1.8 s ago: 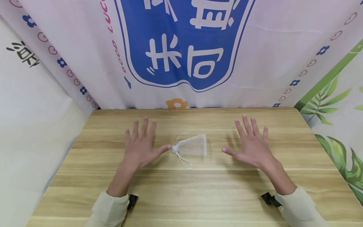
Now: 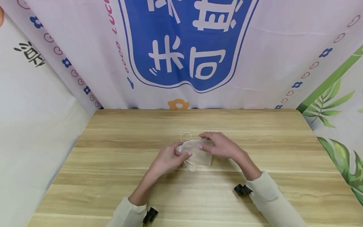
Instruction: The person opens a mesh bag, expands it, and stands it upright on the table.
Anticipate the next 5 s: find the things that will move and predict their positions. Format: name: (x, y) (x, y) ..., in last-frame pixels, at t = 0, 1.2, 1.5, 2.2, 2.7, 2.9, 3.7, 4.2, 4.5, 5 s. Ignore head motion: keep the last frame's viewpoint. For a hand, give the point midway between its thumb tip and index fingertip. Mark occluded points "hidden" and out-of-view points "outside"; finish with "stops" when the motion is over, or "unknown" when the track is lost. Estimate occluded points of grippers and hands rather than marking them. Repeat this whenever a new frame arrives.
white mesh drawstring bag: (196, 151) (197, 150) (196, 152) (198, 155) (201, 145) stops
left hand: (182, 147) (183, 141) (184, 142) (190, 141) (193, 131) (194, 130) (192, 129) (193, 129) (195, 131) (191, 129)
right hand: (194, 140) (197, 142) (196, 146) (197, 144) (200, 132) (199, 130) (201, 129) (202, 129) (200, 131) (203, 129)

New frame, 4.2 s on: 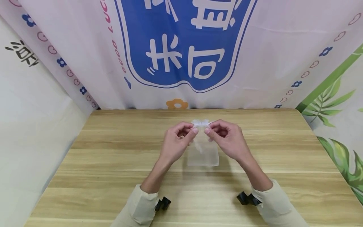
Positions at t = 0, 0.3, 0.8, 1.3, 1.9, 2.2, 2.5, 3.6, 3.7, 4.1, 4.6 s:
left hand: (192, 130) (193, 132) (190, 129) (190, 127) (189, 129) (188, 127) (184, 123) (189, 131) (189, 132) (194, 135) (197, 138)
right hand: (201, 130) (199, 132) (202, 129) (204, 129) (205, 128) (205, 127) (205, 127) (212, 123) (214, 122) (206, 132) (202, 141)

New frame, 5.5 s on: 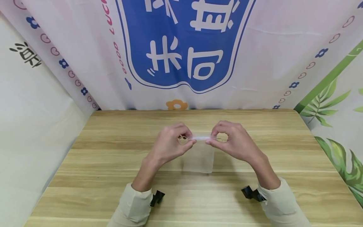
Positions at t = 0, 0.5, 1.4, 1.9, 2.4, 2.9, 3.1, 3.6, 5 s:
white mesh drawstring bag: (199, 154) (201, 154) (201, 154) (199, 149) (201, 150) (201, 139) (206, 134) (207, 129) (203, 143)
left hand: (189, 141) (189, 142) (187, 144) (189, 140) (188, 141) (187, 126) (186, 125) (187, 129) (195, 136)
right hand: (204, 141) (205, 141) (204, 142) (204, 139) (206, 139) (212, 127) (217, 120) (222, 116) (202, 141)

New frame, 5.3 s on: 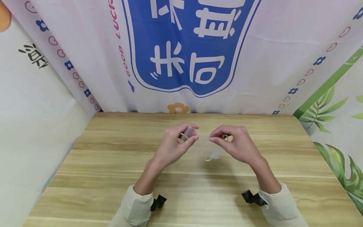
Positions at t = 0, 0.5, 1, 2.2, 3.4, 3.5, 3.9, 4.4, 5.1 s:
left hand: (193, 133) (187, 129) (194, 137) (188, 129) (190, 132) (190, 133) (190, 134) stops
right hand: (206, 139) (210, 135) (207, 136) (210, 130) (209, 133) stops

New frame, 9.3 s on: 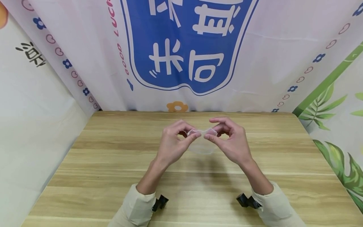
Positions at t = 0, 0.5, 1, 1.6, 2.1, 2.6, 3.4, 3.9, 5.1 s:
white mesh drawstring bag: (202, 142) (201, 139) (201, 141) (201, 138) (200, 142) (198, 135) (201, 140) (202, 142) (200, 139)
right hand: (202, 129) (205, 126) (204, 128) (205, 126) (204, 128) (209, 124) (200, 130) (201, 130) (205, 128)

